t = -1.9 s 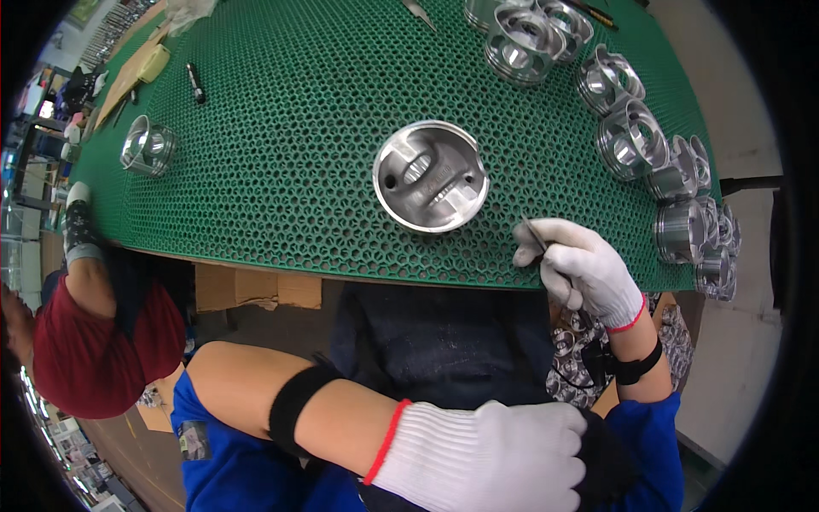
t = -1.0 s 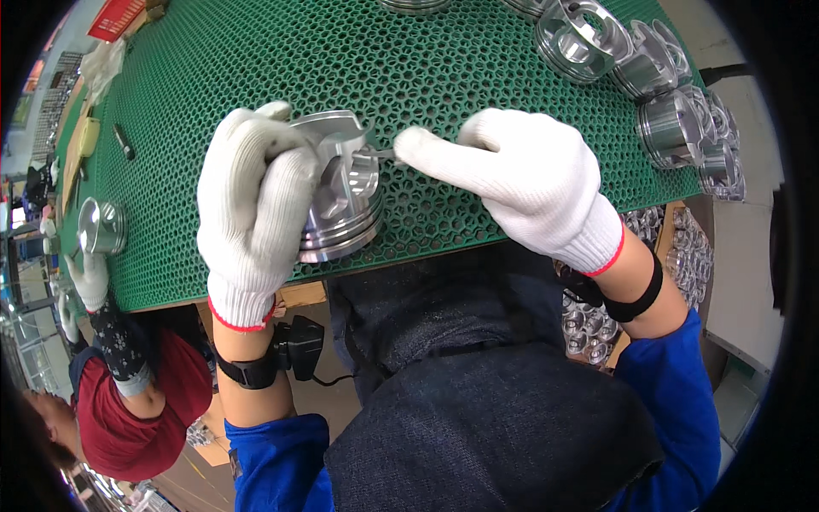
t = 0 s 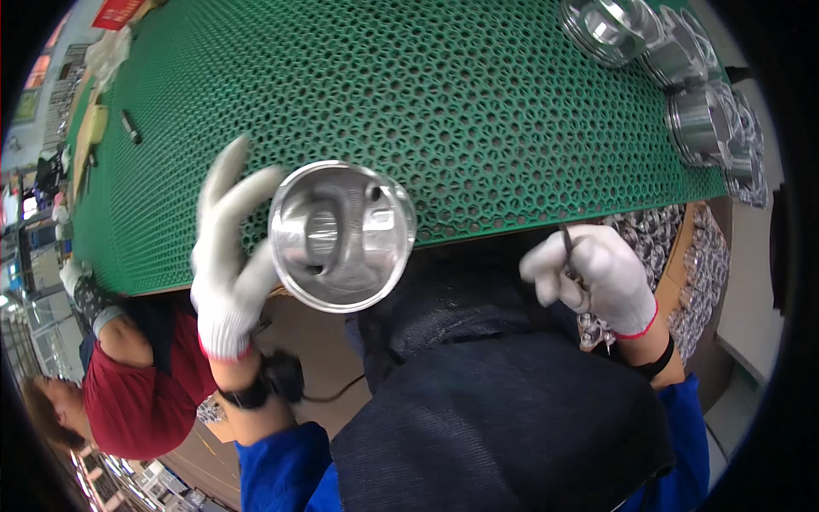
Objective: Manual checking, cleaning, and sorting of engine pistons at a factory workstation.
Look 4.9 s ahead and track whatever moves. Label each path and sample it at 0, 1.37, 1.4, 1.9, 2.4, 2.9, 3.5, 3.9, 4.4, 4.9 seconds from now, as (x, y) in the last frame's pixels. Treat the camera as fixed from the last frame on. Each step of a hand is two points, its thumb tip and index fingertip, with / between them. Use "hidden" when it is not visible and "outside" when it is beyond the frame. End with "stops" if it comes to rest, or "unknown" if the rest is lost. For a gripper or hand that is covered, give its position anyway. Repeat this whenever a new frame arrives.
silver engine piston: (340, 236) (330, 170) (337, 175) (433, 196) (434, 171) (284, 178) (133, 210) (121, 214) (121, 214) hidden
silver engine piston: (701, 124) (701, 124) (701, 124) (701, 124) (701, 124) (701, 124) (705, 117) (473, 138) (316, 183) (332, 196)
thin metal deburring tool: (567, 250) (486, 264) (491, 263) (496, 200) (462, 240) (522, 205) (662, 120) (450, 237) (526, 159) (400, 173)
left hand: (281, 228)/(271, 173) (353, 242)/(221, 174) (356, 244)/(228, 170) (416, 176)/(437, 119) (387, 141)/(410, 95) (319, 327)/(300, 236) (138, 218)/(120, 193) (313, 258)/(296, 200) (280, 196)/(276, 186) (319, 217)/(306, 209)
right hand: (568, 247)/(525, 263) (495, 273)/(493, 278) (496, 271)/(493, 280) (510, 216)/(507, 228) (482, 243)/(517, 237) (526, 218)/(529, 207) (684, 154)/(678, 133) (507, 247)/(480, 204) (545, 187)/(499, 129) (499, 189)/(432, 171)

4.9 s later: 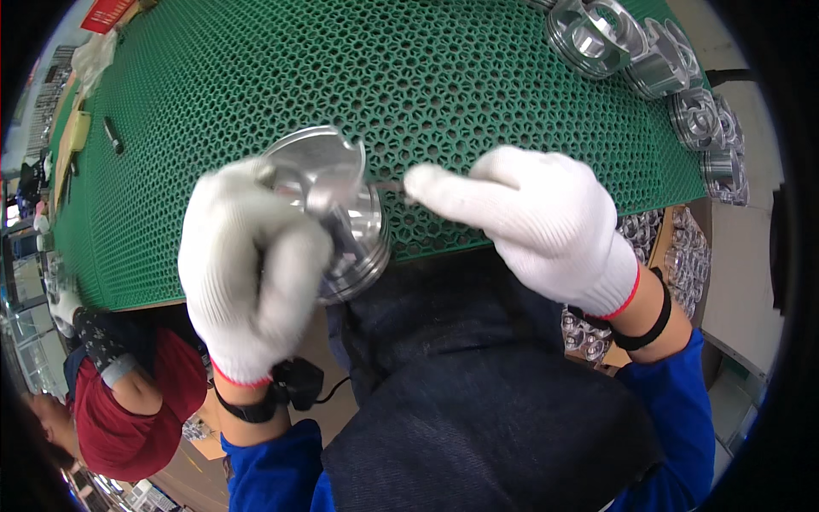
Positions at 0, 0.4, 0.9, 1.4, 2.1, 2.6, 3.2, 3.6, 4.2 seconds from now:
silver engine piston: (330, 211) (344, 251) (302, 210) (318, 163) (309, 215) (397, 212) (268, 187) (327, 215) (417, 221)
thin metal deburring tool: (394, 187) (422, 276) (489, 266) (378, 150) (482, 171) (440, 210) (512, 240) (514, 264) (458, 219)
left hand: (314, 232)/(302, 225) (392, 323)/(373, 309) (384, 334)/(342, 281) (316, 207)/(305, 199) (296, 191)/(289, 129) (364, 191)/(390, 136) (246, 190)/(193, 153) (279, 256)/(241, 199) (398, 193)/(417, 135)
right hand: (492, 202)/(427, 185) (469, 285)/(429, 270) (517, 273)/(473, 249) (463, 174)/(406, 143) (495, 192)/(447, 163) (475, 231)/(441, 199) (525, 257)/(491, 229) (526, 282)/(485, 260) (486, 233)/(449, 197)

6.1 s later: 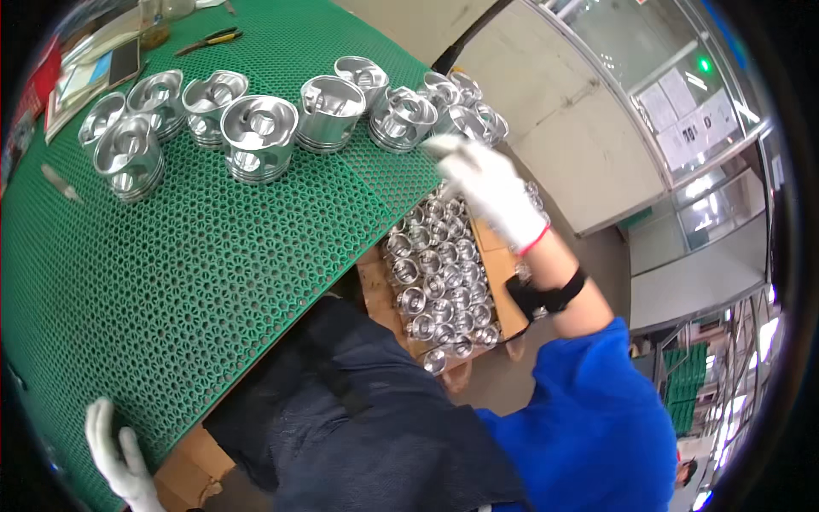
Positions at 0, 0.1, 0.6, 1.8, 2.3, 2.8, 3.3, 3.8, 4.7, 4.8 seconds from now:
silver engine piston: (463, 128) (481, 134) (493, 137) (148, 339) (148, 339) (148, 339) (148, 339) (148, 339) (138, 390) (140, 391)
thin metal deburring tool: hidden (522, 129) hidden hidden hidden hidden hidden (300, 223) (150, 345) (151, 351)
left hand: (118, 425)/(102, 395) (130, 411)/(115, 385) (150, 407)/(131, 389) (115, 411)/(90, 399) (123, 415)/(92, 403) (138, 440)/(106, 424) (127, 441)/(111, 428) (111, 437)/(94, 418) (109, 375)/(111, 378) (111, 376)/(113, 380)
right hand: (436, 191)/(420, 174) (509, 136)/(507, 131) (500, 129)/(497, 117) unknown

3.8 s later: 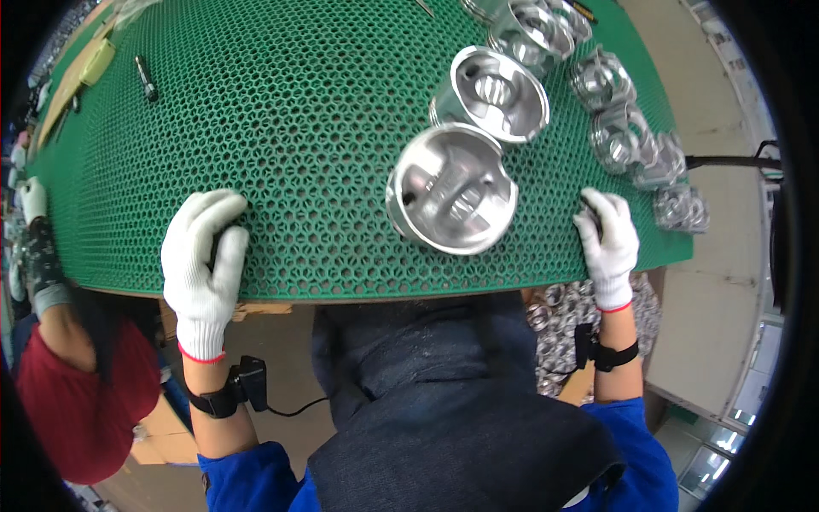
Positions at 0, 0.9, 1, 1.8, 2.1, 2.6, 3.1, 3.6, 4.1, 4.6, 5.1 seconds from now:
silver engine piston: (452, 189) (392, 227) (394, 229) (399, 271) (384, 243) (402, 215) (376, 229) (461, 266) (409, 242) (388, 255) (463, 276)
thin metal deburring tool: (589, 209) (456, 199) (450, 204) (577, 242) (610, 253) (443, 206) (521, 221) (489, 269) (534, 281) (526, 299) (495, 266)
left hand: (237, 236)/(234, 202) (388, 187)/(376, 191) (391, 190)/(377, 194) (423, 337)/(367, 332) (382, 314)/(352, 284) (413, 267)/(417, 262) (367, 221)/(374, 159) (444, 245)/(475, 197) (413, 208)/(427, 133) (346, 287)/(304, 219) (454, 249)/(483, 215)
right hand: (584, 216)/(589, 191) (499, 224)/(479, 199) (499, 223)/(478, 199) (546, 272)/(506, 263) (617, 233)/(605, 221) (491, 235)/(468, 202) (530, 239)/(497, 214) (511, 285)/(496, 263) (539, 294)/(527, 272) (534, 307)/(506, 292) (512, 277)/(493, 256)

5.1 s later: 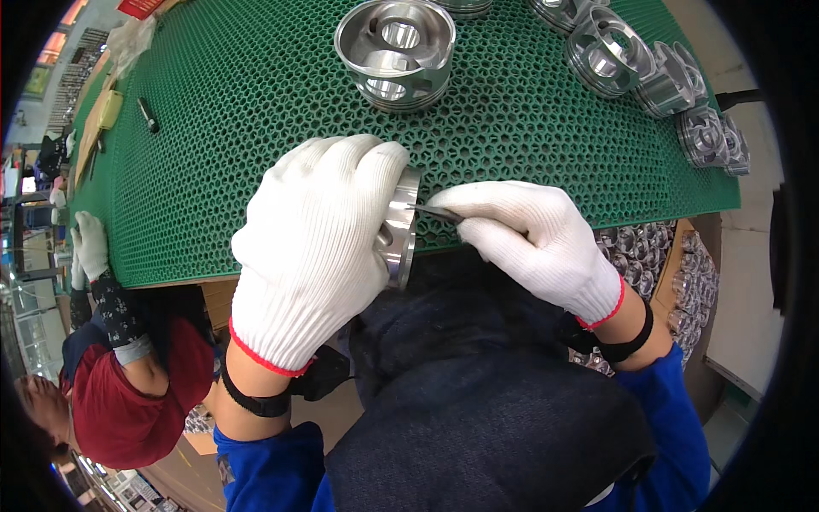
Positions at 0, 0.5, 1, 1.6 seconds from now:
silver engine piston: (398, 228) (395, 193) (293, 219) (129, 158)
thin metal deburring tool: (439, 214) (433, 263) (534, 152) (535, 147)
left hand: (380, 200)/(393, 157) (367, 152)/(382, 121) (301, 312)/(263, 231) (151, 167)/(139, 159)
right hand: (463, 226)/(435, 203) (483, 253)/(449, 240) (553, 166)/(534, 136) (555, 161)/(536, 130)

